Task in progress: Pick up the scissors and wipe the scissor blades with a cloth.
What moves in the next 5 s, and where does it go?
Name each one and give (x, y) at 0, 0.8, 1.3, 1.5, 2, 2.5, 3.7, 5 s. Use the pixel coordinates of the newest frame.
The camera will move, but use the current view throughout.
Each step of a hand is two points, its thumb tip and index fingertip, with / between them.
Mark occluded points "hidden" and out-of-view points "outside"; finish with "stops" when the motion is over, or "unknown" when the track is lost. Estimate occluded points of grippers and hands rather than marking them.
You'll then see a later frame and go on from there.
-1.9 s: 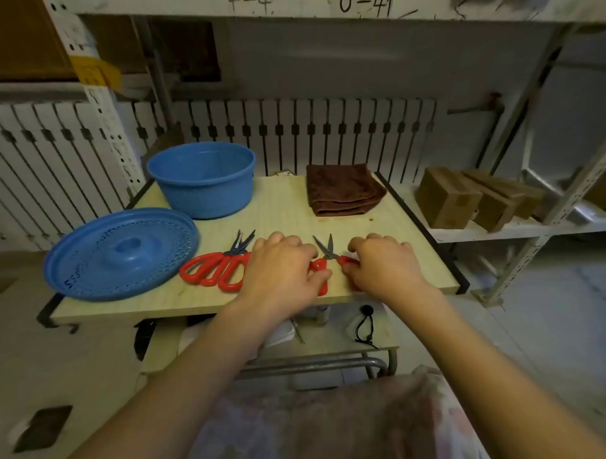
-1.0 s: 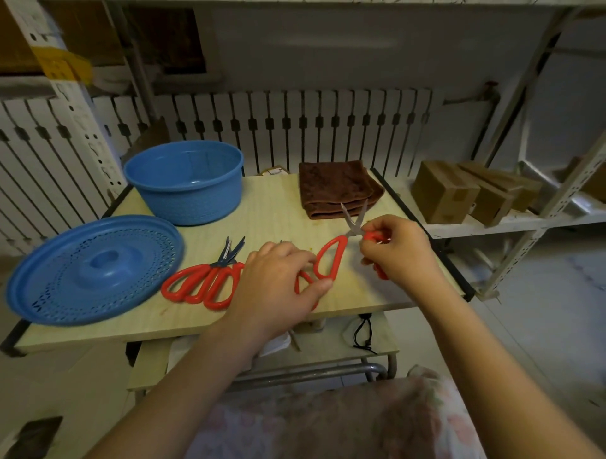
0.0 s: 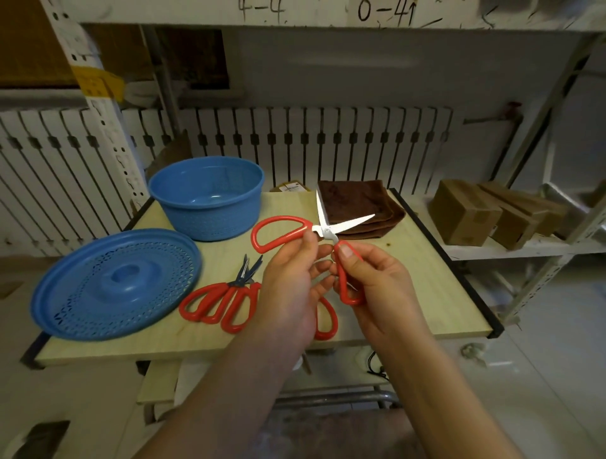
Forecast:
red-handled scissors: (323, 233) (302, 218) (285, 205) (283, 204) (316, 211) (302, 230) (307, 212) (325, 236)
brown cloth: (360, 205) (360, 205) (358, 200) (359, 200) (376, 261) (387, 262) (394, 282) (363, 296)
left hand: (314, 231)/(332, 234) (310, 228)/(308, 213) (291, 211)/(288, 200) (289, 210)/(284, 199) (326, 219)/(325, 208) (312, 238)/(311, 228) (316, 223)/(313, 211) (335, 248)/(329, 231)
right hand: (340, 250)/(332, 245) (330, 241)/(321, 235) (325, 222)/(333, 217) (344, 220)/(342, 221) (362, 245)/(355, 227) (343, 275)/(316, 269) (395, 237)/(386, 223) (354, 252)/(362, 253)

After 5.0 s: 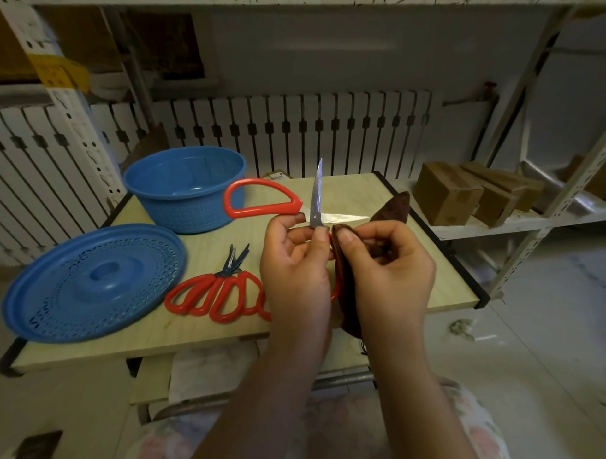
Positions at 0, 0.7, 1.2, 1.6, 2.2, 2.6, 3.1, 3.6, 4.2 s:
red-handled scissors: (311, 216) (318, 232) (314, 224) (307, 224) (297, 222) (306, 225) (308, 223) (310, 224) (314, 219)
brown cloth: (352, 274) (370, 249) (352, 274) (355, 288) (352, 286) (338, 284) (339, 284) (348, 276) (354, 280)
left hand: (321, 228)/(314, 210) (328, 243)/(323, 229) (322, 238)/(318, 222) (314, 236)/(306, 217) (305, 234)/(295, 214) (314, 237)/(307, 216) (315, 235)/(312, 221) (316, 234)/(312, 223) (317, 229)/(314, 222)
right hand: (341, 231)/(349, 231) (336, 227)/(345, 231) (337, 224)/(345, 227) (351, 238)/(357, 240) (348, 235)/(355, 240) (327, 220)/(354, 221) (325, 221)/(354, 222) (331, 216)/(363, 212) (338, 213)/(374, 204)

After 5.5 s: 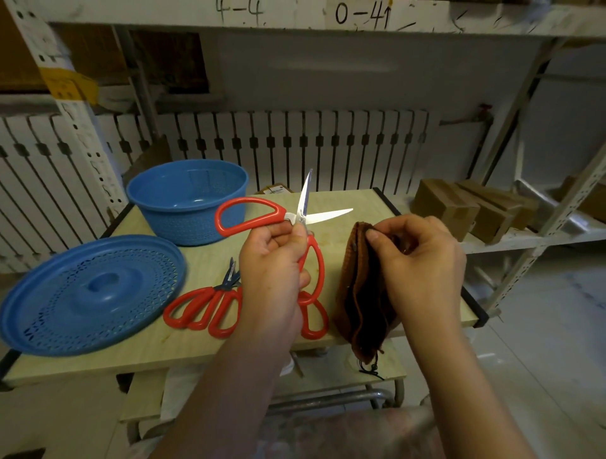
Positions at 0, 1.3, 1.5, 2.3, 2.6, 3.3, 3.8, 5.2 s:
red-handled scissors: (297, 220) (316, 211) (318, 210) (327, 226) (326, 229) (331, 228) (328, 227) (310, 216)
brown cloth: (365, 290) (377, 278) (381, 279) (358, 298) (356, 301) (368, 295) (371, 290) (396, 287)
left hand: (301, 225)/(301, 222) (320, 217)/(321, 214) (323, 216)/(322, 214) (330, 234)/(330, 228) (330, 237)/(329, 232) (334, 236)/(332, 231) (331, 232)/(330, 228) (312, 223)/(313, 220)
right hand: (368, 228)/(372, 227) (387, 230)/(376, 223) (390, 223)/(372, 215) (346, 220)/(358, 226) (342, 221)/(351, 227) (361, 216)/(368, 226) (365, 210)/(372, 222) (392, 208)/(397, 204)

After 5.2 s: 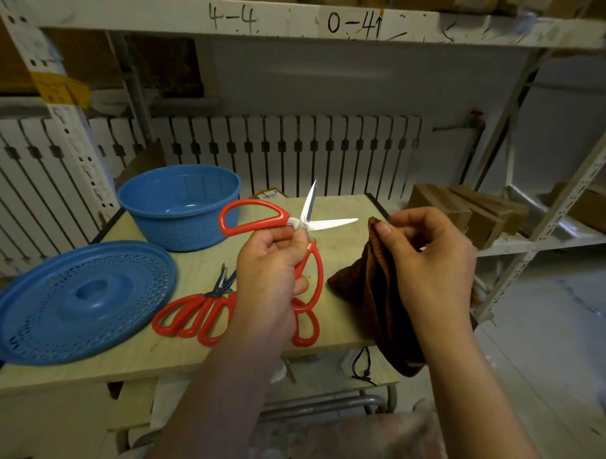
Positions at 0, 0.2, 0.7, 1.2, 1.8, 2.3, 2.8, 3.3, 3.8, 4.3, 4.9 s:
red-handled scissors: (299, 224) (302, 216) (298, 196) (308, 191) (298, 189) (306, 194) (314, 201) (311, 202) (313, 202) (308, 199) (291, 186)
brown cloth: (383, 295) (385, 289) (379, 271) (380, 280) (379, 278) (353, 261) (344, 266) (341, 269) (341, 270) (346, 275) (357, 272)
left hand: (302, 231)/(302, 228) (305, 222)/(306, 221) (301, 203)/(301, 199) (308, 198)/(308, 192) (296, 196)/(299, 188) (302, 200)/(305, 192) (309, 207)/(313, 199) (308, 206)/(310, 197) (308, 207)/(312, 198) (305, 205)/(307, 196) (287, 196)/(289, 188)
right hand: (379, 218)/(384, 213) (385, 211)/(386, 215) (371, 200)/(367, 197) (357, 220)/(348, 219) (348, 222)/(340, 220) (334, 199)/(329, 200) (321, 205)/(324, 211) (319, 211)/(325, 219) (320, 209)/(326, 217) (323, 215)/(331, 223) (350, 213)/(353, 219)

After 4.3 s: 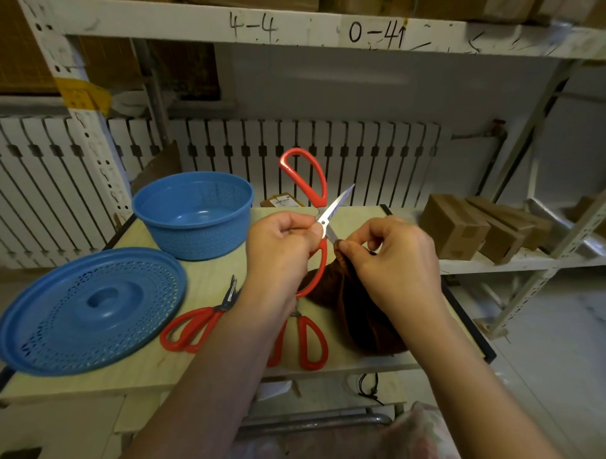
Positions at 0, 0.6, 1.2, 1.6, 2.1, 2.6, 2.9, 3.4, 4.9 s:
red-handled scissors: (323, 220) (306, 206) (314, 210) (321, 212) (324, 214) (327, 219) (328, 217) (335, 209) (330, 223)
brown cloth: (360, 303) (372, 300) (372, 277) (383, 277) (368, 275) (370, 277) (374, 278) (379, 275) (357, 297)
left hand: (319, 226)/(323, 217) (302, 216)/(303, 208) (310, 219)/(313, 210) (317, 221)/(320, 213) (321, 222)/(325, 215) (324, 226)/(328, 219) (325, 224)/(329, 219) (332, 217)/(335, 211) (324, 231)/(330, 225)
right hand: (338, 238)/(346, 247) (367, 237)/(369, 244) (369, 233)/(369, 217) (388, 207)/(388, 207) (368, 232)/(366, 225) (362, 238)/(368, 217) (375, 226)/(370, 204) (391, 216)/(375, 195) (344, 233)/(340, 227)

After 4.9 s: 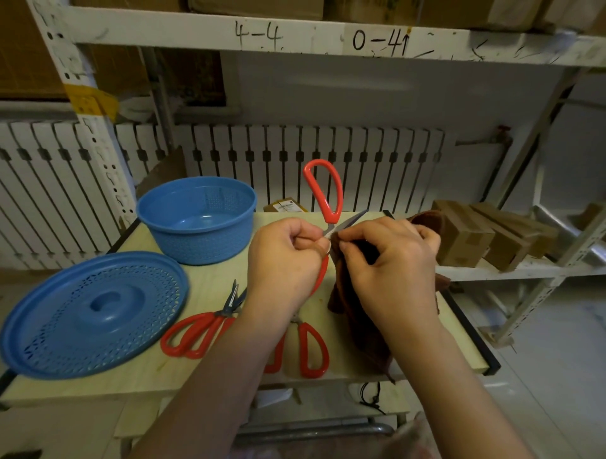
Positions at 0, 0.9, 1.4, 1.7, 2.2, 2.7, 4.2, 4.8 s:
red-handled scissors: (331, 230) (330, 233) (327, 235) (327, 240) stops
brown cloth: (358, 305) (352, 307) (359, 303) (356, 306) (364, 304) (362, 306) (358, 317) (353, 316)
left hand: (325, 237)/(331, 232) (325, 239)/(330, 232) (323, 240)/(326, 231) (323, 246)/(324, 237) stops
right hand: (345, 239)/(341, 234) (343, 236)/(339, 229) (355, 228)/(351, 221) (353, 230)/(350, 226) (359, 228)/(360, 221) (354, 229)/(353, 228) (349, 236)/(344, 237) (344, 238)/(340, 240)

